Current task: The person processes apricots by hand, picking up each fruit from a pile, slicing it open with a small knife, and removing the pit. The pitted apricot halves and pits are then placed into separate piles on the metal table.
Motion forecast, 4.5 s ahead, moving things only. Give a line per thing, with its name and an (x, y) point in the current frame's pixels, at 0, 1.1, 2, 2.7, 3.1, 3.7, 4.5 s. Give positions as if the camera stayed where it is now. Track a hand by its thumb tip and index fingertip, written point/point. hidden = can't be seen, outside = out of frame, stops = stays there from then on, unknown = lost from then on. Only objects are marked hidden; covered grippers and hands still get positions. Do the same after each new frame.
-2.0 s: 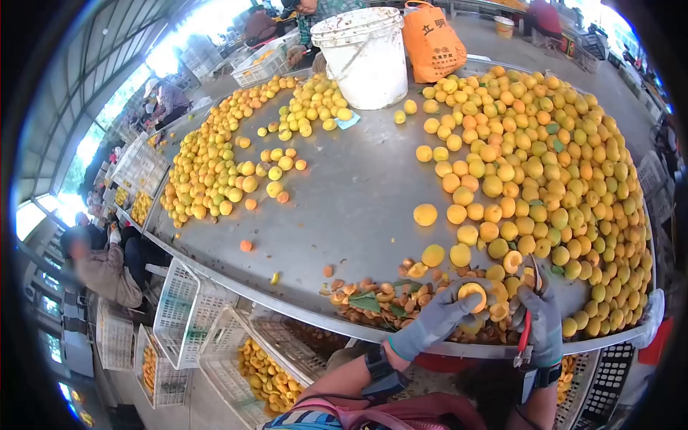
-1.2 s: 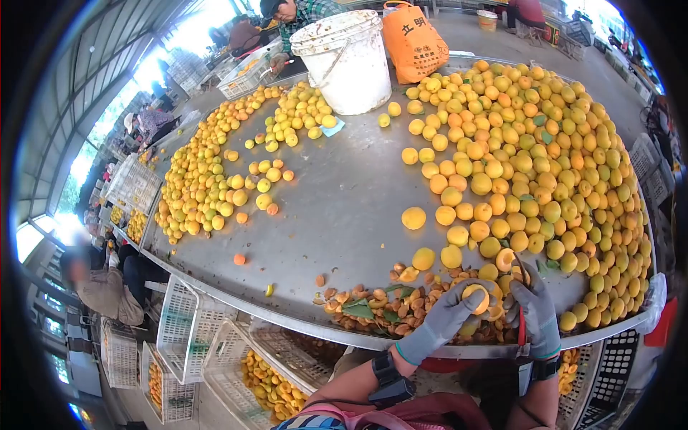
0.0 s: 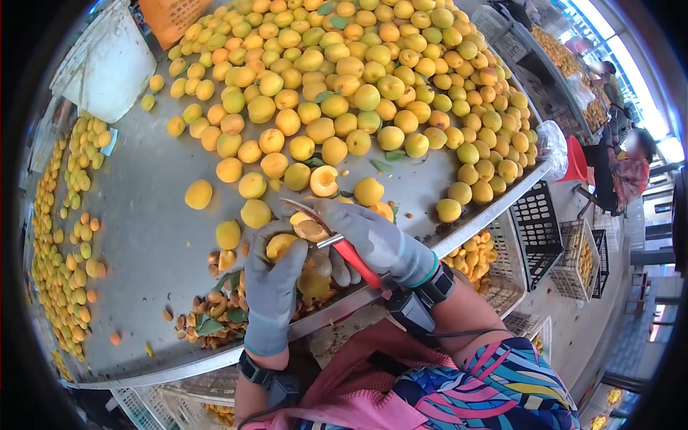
red-handled curved knife: (338, 243) (342, 271) (400, 251) (383, 230) (347, 258) (375, 241) (405, 213)
orange apricot half: (283, 248) (291, 259) (306, 262) (316, 268) (310, 282) (327, 287) (296, 257)
left hand: (295, 244)/(292, 225) (316, 268)/(290, 223) (333, 267)/(318, 240) (349, 272)/(327, 248) (345, 293)/(333, 258) (331, 293)/(337, 260) (314, 262)/(306, 233)
right hand: (330, 206)/(307, 236) (330, 242)/(301, 237) (380, 218)/(383, 159) (343, 220)/(329, 213) (296, 275)/(292, 258) (328, 257)/(311, 244) (352, 222)/(342, 203)

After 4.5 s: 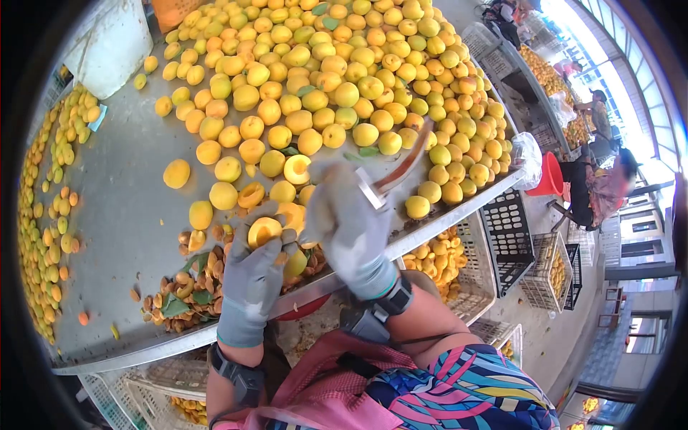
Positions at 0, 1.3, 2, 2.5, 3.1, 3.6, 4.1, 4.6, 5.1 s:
red-handled curved knife: (371, 191) (398, 151) (287, 211) (252, 220) (256, 243) (262, 228) (261, 237) (242, 218) (249, 236)
orange apricot half: (264, 233) (282, 229) hidden hidden hidden hidden hidden hidden hidden
yellow-green apricot: hidden (360, 143) (257, 234) (218, 228) (229, 230) (236, 235) (239, 232) (232, 229) (220, 227)
left hand: (281, 240)/(277, 212) (265, 231)/(260, 202) (249, 244)/(250, 211) (195, 236)/(213, 204) (202, 234)/(230, 200) (204, 234)/(236, 202) (217, 234)/(246, 207) (225, 232)/(236, 212) (187, 234)/(220, 200)
right hand: (320, 196)/(312, 179) (379, 141)/(376, 129) (264, 209)/(254, 201) (253, 233)/(248, 196) (246, 259)/(249, 205) (254, 237)/(257, 194) (249, 244)/(247, 188) (236, 234)/(236, 179) (240, 251)/(244, 192)

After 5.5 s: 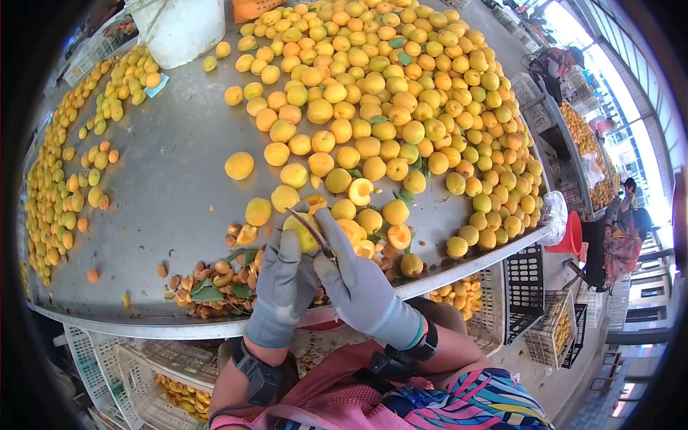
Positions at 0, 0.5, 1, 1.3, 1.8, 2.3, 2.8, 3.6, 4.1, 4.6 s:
red-handled curved knife: (328, 253) (328, 251) (340, 253) stops
yellow-green apricot: (302, 232) (305, 234) (301, 229) (311, 233) (316, 242) (314, 239) (309, 241) (308, 238) (304, 236) (311, 241)
left hand: (283, 233)/(305, 207) (288, 234)/(303, 206) (268, 230)/(309, 206) (287, 235)/(317, 211) (304, 250)/(319, 219) (308, 251)/(314, 221) (321, 258)/(309, 219) (315, 257)/(314, 227) stops
right hand: (320, 268)/(334, 210) (321, 267)/(334, 206) (332, 268)/(341, 209) (333, 271)/(345, 207) (334, 274)/(346, 211) (333, 275)/(345, 211) (335, 272)/(336, 211) (323, 267)/(326, 209) (323, 269)/(322, 212) (324, 273)/(326, 216)

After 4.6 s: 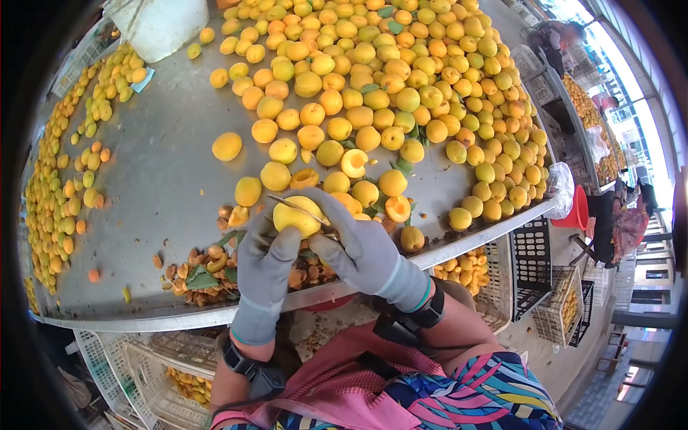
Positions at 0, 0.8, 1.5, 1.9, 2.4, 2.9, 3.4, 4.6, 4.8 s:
red-handled curved knife: (330, 230) (322, 235) (317, 240) (328, 258) (350, 274) (328, 247) (325, 245) (315, 239) (315, 239)
yellow-green apricot: (297, 217) (293, 223) (286, 224) (299, 244) (318, 265) (293, 231) (297, 230) (285, 222) (284, 219)
left hand: (304, 233)/(298, 200) (306, 234)/(289, 198) (310, 241)/(289, 205) (321, 251)/(305, 227) (341, 275)/(324, 243) (306, 246)/(294, 210) (298, 248)/(293, 212) (300, 238)/(280, 198) (294, 235)/(284, 200)
right hand: (313, 251)/(312, 188) (311, 253)/(312, 191) (306, 260)/(310, 192) (315, 273)/(299, 200) (336, 293)/(304, 239) (320, 265)/(309, 199) (323, 263)/(313, 196) (306, 256)/(308, 190) (304, 255)/(306, 188)

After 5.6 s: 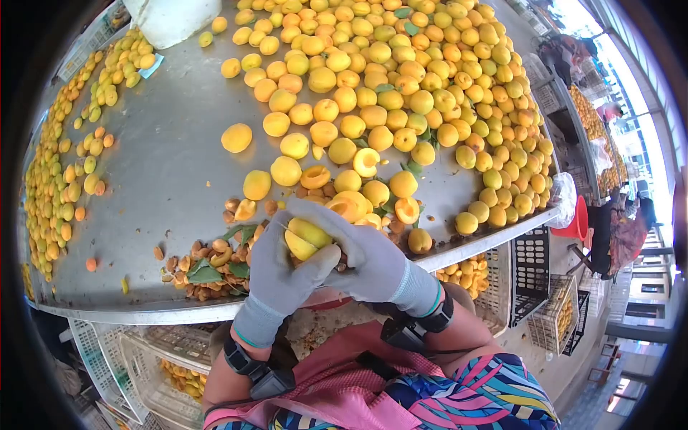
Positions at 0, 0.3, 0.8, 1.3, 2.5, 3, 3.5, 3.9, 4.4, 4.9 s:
red-handled curved knife: (335, 258) (337, 268) (355, 267) (351, 245) (466, 239) (441, 239) (431, 208) (419, 212) (396, 191) (352, 213)
yellow-green apricot: (307, 239) (308, 257) (324, 262) (322, 233) (344, 242) (341, 241) (337, 238) (328, 232) (339, 241) (345, 239)
yellow apricot half: hidden hidden (303, 278) (268, 214) stops
left hand: (334, 255)/(316, 218) (333, 267)/(319, 233) (338, 285)/(329, 246) (323, 253)/(311, 211) (368, 253)/(355, 228) (375, 247)/(348, 225) (365, 242)/(342, 224) (354, 231)/(332, 221) (368, 242)/(344, 226) (382, 259)/(369, 230)
right hand: (315, 274)/(301, 198) (318, 292)/(292, 225) (339, 298)/(303, 247) (341, 276)/(306, 221) (427, 229)/(418, 195) (364, 251)/(377, 220) (381, 203)/(388, 187) (366, 227)/(378, 191) (367, 190)/(361, 186) (324, 237)/(322, 225)

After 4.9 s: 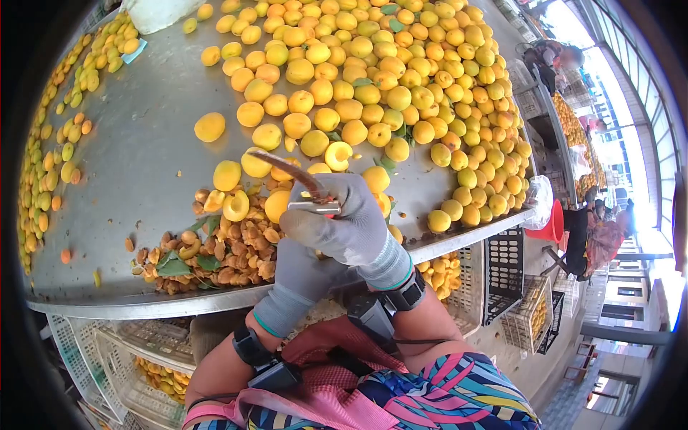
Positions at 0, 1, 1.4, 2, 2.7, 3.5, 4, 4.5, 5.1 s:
red-handled curved knife: (318, 205) (425, 166) (318, 197) (369, 173) (395, 188) (329, 232) (338, 225) (326, 219) (306, 198)
yellow-green apricot: (313, 232) (327, 227) (290, 225) (296, 216) hidden hidden hidden hidden hidden
yellow apricot: (227, 175) (227, 175) (227, 175) (227, 175) (229, 171) (279, 211) (297, 231) (284, 228) (275, 201)
left hand: (351, 254)/(339, 225) (339, 252)/(343, 210) (314, 233)/(298, 200) (309, 223)/(304, 190) (241, 173)/(221, 154) (289, 237)/(276, 182) (311, 262)/(298, 200) (299, 257)/(283, 199) (282, 217)/(269, 172)
right hand: (288, 229)/(287, 217) (457, 140)/(425, 158) (293, 212)/(298, 193) (349, 171)/(339, 167) (385, 170)/(363, 162) (328, 246)/(313, 194) (344, 234)/(325, 182) (309, 230)/(308, 173) (327, 181)/(290, 184)

